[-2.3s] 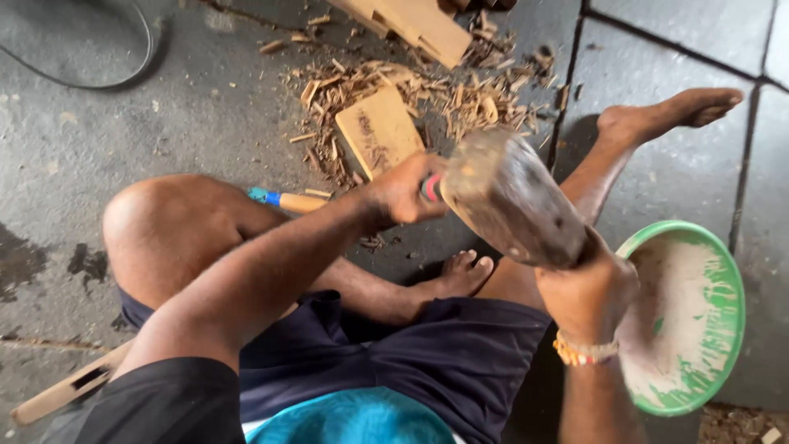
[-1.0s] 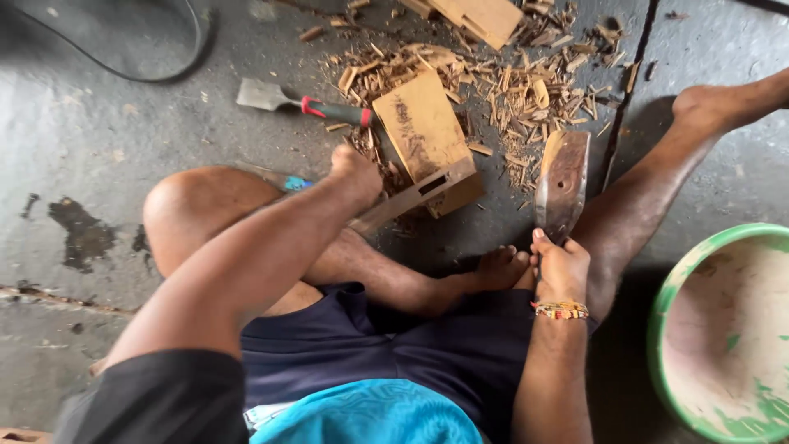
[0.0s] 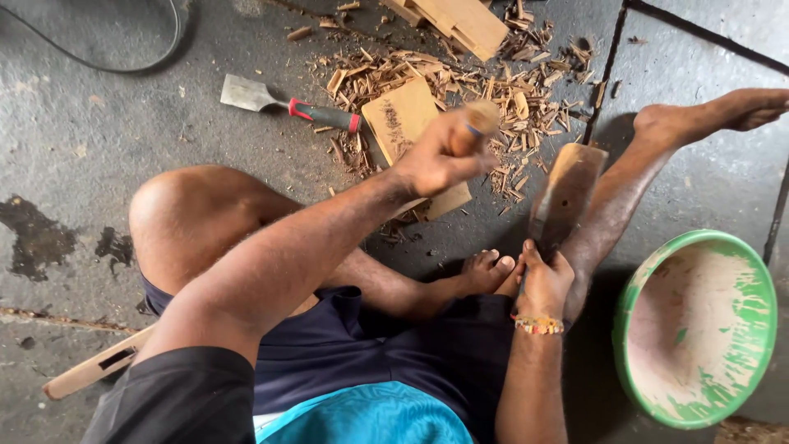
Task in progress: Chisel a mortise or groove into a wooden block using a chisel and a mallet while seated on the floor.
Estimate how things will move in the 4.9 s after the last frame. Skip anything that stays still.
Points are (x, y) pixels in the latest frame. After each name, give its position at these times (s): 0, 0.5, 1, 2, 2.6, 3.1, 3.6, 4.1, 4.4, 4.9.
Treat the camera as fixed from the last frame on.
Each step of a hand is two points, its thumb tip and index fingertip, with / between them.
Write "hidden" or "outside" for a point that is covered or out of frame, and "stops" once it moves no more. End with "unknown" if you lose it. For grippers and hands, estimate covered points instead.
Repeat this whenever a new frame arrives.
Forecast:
dark wooden mallet: (565, 203) (731, 311) (582, 227) (566, 224) (508, 206) (508, 206) (508, 206) (506, 206) (511, 210) (512, 210)
wide chisel with red and grey handle: (296, 107) (296, 107) (296, 107) (296, 107) (296, 107) (296, 107) (296, 107) (296, 107) (296, 107) (273, 91)
narrow chisel with wooden handle and blue tape: (469, 133) (441, 155) (441, 174) (541, 124) (506, 139) outside outside outside (294, 155) (290, 174)
left hand: (492, 159)/(484, 148) (486, 184)/(480, 177) (489, 187)/(486, 176) (510, 160)/(501, 147) (489, 197)/(490, 183) (469, 66)/(442, 77) (448, 52)/outside (487, 101)/(473, 61) (371, 192)/(355, 175) (342, 132)/(331, 99)
right hand: (526, 243)/(526, 249) (645, 283)/(658, 290) (593, 243)/(617, 239) (524, 264)/(530, 264) (467, 234)/(485, 223) (441, 217)/(446, 209) (472, 218)/(476, 219) (485, 229)/(526, 208) (494, 233)/(533, 214) (488, 246)/(535, 223)

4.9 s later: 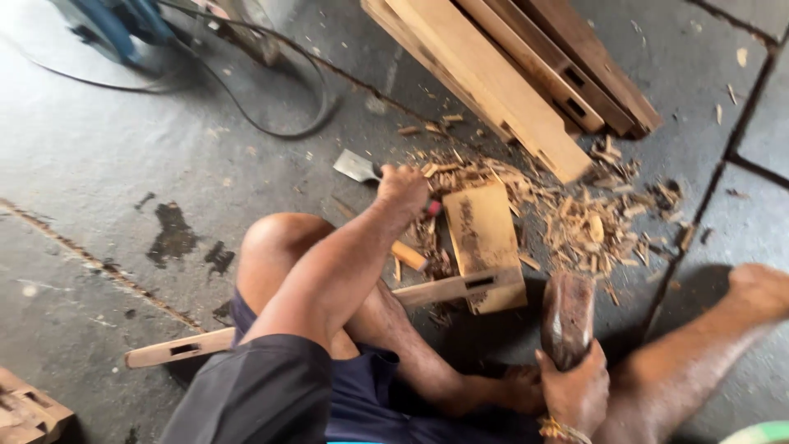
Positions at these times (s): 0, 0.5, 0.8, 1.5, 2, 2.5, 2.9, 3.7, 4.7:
dark wooden mallet: (568, 324) (555, 292) (578, 328) (584, 313) (565, 343) (567, 341) (567, 345) (692, 324) outside
wide chisel with red and grey handle: (376, 175) (443, 195) (483, 219) (472, 213) (470, 212) (467, 211) (474, 212) (477, 224) (504, 259)
left hand: (419, 215)/(417, 188) (483, 214)/(476, 196) (515, 258)/(497, 250) (529, 269)/(521, 266) (528, 267)/(523, 263) (527, 263)/(517, 262) (533, 264)/(530, 260) (539, 273)/(531, 267) (556, 302)/(560, 286)
right hand: (537, 355)/(592, 344) (542, 330)/(543, 317) (567, 349)/(549, 344) (540, 356)/(533, 360) (536, 350)/(530, 352) (536, 349)/(532, 353) (537, 351)/(534, 356) (596, 363)/(619, 349) (700, 402)/(710, 411)

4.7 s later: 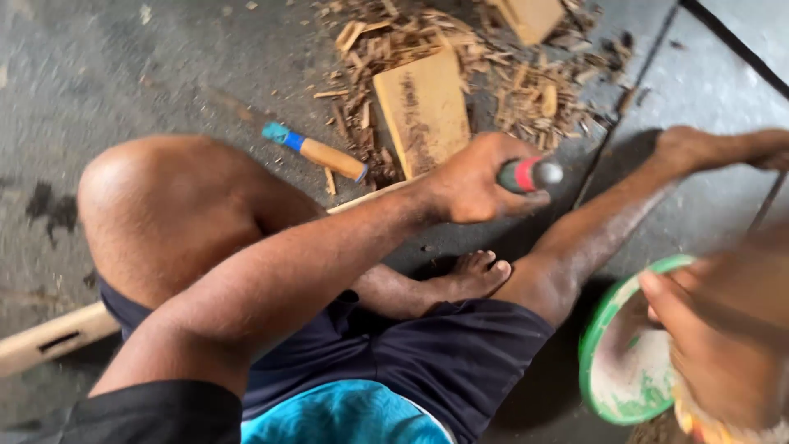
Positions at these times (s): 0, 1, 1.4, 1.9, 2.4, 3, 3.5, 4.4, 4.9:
dark wooden mallet: (752, 290) (606, 244) (771, 370) (698, 243) (760, 256) (580, 208) (582, 197) (582, 245) (582, 245)
wide chisel with red and grey handle: (523, 175) (496, 200) (507, 179) (520, 188) (516, 182) (513, 190) (510, 196) (509, 203) (531, 226)
long wooden rail with mortises: (351, 203) (351, 203) (351, 203) (351, 203) (351, 203) (351, 203) (351, 203) (435, 201) (406, 126)
left hand: (541, 205)/(544, 183) (512, 220)/(520, 207) (536, 203)/(519, 199) (532, 215)/(541, 198) (531, 209)/(533, 194) (525, 212)/(540, 187) (509, 222)/(520, 208) (414, 207)/(415, 153) (369, 126)/(364, 120)
right hand: (652, 292)/(656, 297) (617, 300)/(648, 283) (692, 334)/(708, 339) (628, 300)/(659, 291) (626, 274)/(650, 280) (629, 267)/(668, 242) (543, 256)/(575, 250) (483, 194)/(506, 192) (510, 211)/(540, 206)

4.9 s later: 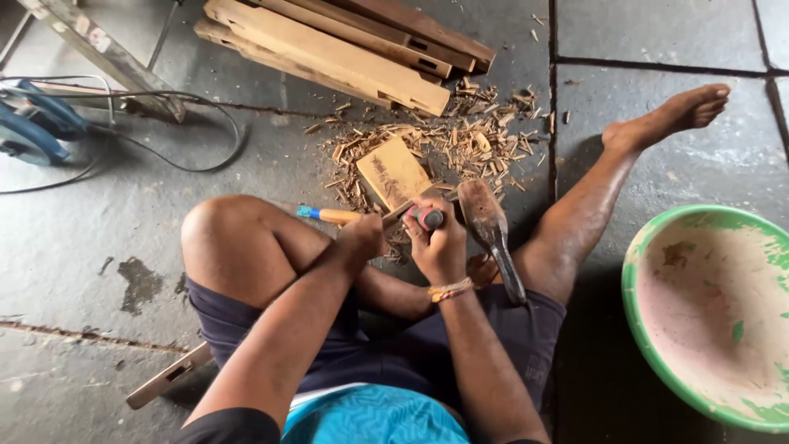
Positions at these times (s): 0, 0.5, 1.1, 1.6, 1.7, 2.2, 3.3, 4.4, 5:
dark wooden mallet: (487, 224) (487, 224) (487, 224) (487, 224) (487, 224) (487, 224) (487, 224) (526, 265) (540, 268)
wide chisel with red and grey handle: (429, 220) (437, 205) (488, 248) (486, 241) (487, 240) (486, 244) (470, 221) (389, 142) (394, 163)
long wooden rail with mortises: (390, 218) (399, 202) (380, 213) (384, 234) (386, 230) (382, 227) (287, 213) stops
left hand: (374, 232)/(372, 230) (371, 236)/(369, 229) (362, 229)/(357, 224) (365, 240)/(359, 229) (367, 241)/(358, 225) (372, 244)/(357, 232) (438, 243)/(462, 203) (391, 155)/(388, 132) (408, 168)/(415, 166)
right hand: (405, 213)/(424, 203) (419, 209)/(439, 197) (499, 246)/(523, 238) (502, 242)/(525, 234) (502, 242)/(526, 235) (499, 247)/(520, 238) (464, 222)/(488, 197) (501, 294)/(540, 266) (518, 284)/(518, 293)

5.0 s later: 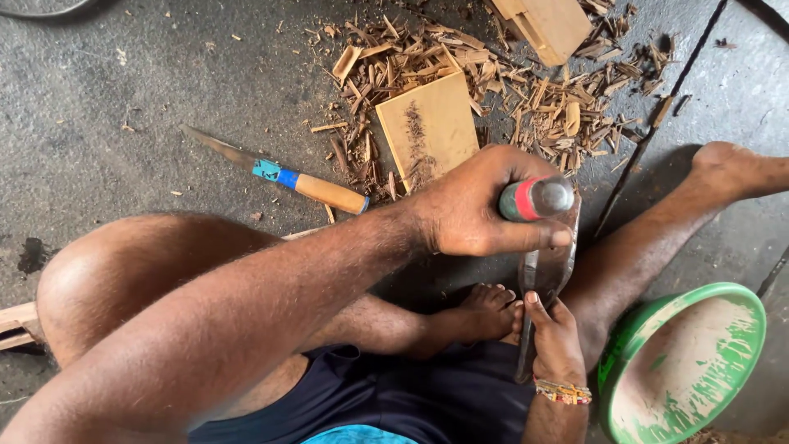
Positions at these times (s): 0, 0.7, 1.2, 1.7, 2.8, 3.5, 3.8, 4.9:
dark wooden mallet: (549, 269) (536, 277) (560, 262) outside hidden (670, 259) outside (721, 283)
wide chisel with red and grey handle: (528, 200) (519, 213) (516, 211) (537, 250) (525, 221) (525, 260) (545, 241) (538, 236)
left hand: (565, 248)/(565, 230) (555, 256)/(551, 241) (552, 249)/(539, 232) (558, 264)/(570, 237) (548, 239)/(533, 231) (537, 258)/(541, 243) (551, 234)/(551, 220) (536, 235)/(540, 226)
right hand: (530, 294)/(524, 299) (515, 289)/(517, 286) (524, 289)/(526, 295) (765, 339)/(783, 313) unknown

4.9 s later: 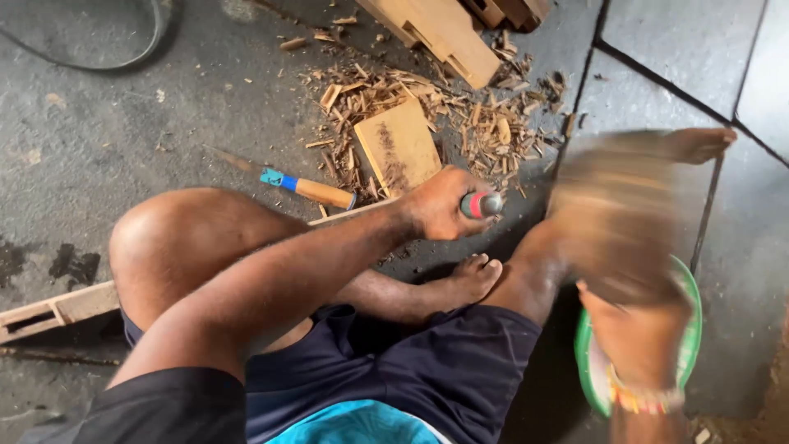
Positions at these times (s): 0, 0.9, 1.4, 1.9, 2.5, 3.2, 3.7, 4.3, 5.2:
dark wooden mallet: (616, 228) (545, 232) (536, 237) (543, 267) (537, 253) (553, 258) (553, 251) (688, 314) (554, 232)
wide chisel with red and grey handle: (478, 205) (466, 207) (462, 217) (506, 241) (277, 111) stops
narrow chisel with wooden handle and blue tape: (286, 181) (286, 181) (286, 181) (286, 181) (286, 181) (482, 128) (472, 127) (449, 172) (460, 204)
left hand: (484, 219)/(486, 213) (477, 227)/(478, 219) (470, 236)/(477, 226) (483, 247)/(500, 225) (329, 145)/(329, 114) (466, 157)/(470, 115) (507, 178)/(510, 145) (497, 210)/(496, 195) (476, 231)/(484, 215)
right hand: (586, 279)/(613, 260) (580, 275)/(596, 265) (552, 277)/(587, 269) (511, 305)/(521, 307) (510, 292)/(516, 296) (518, 292)/(523, 297) (517, 291)/(525, 295) (625, 282)/(623, 290) (551, 277)/(573, 259)

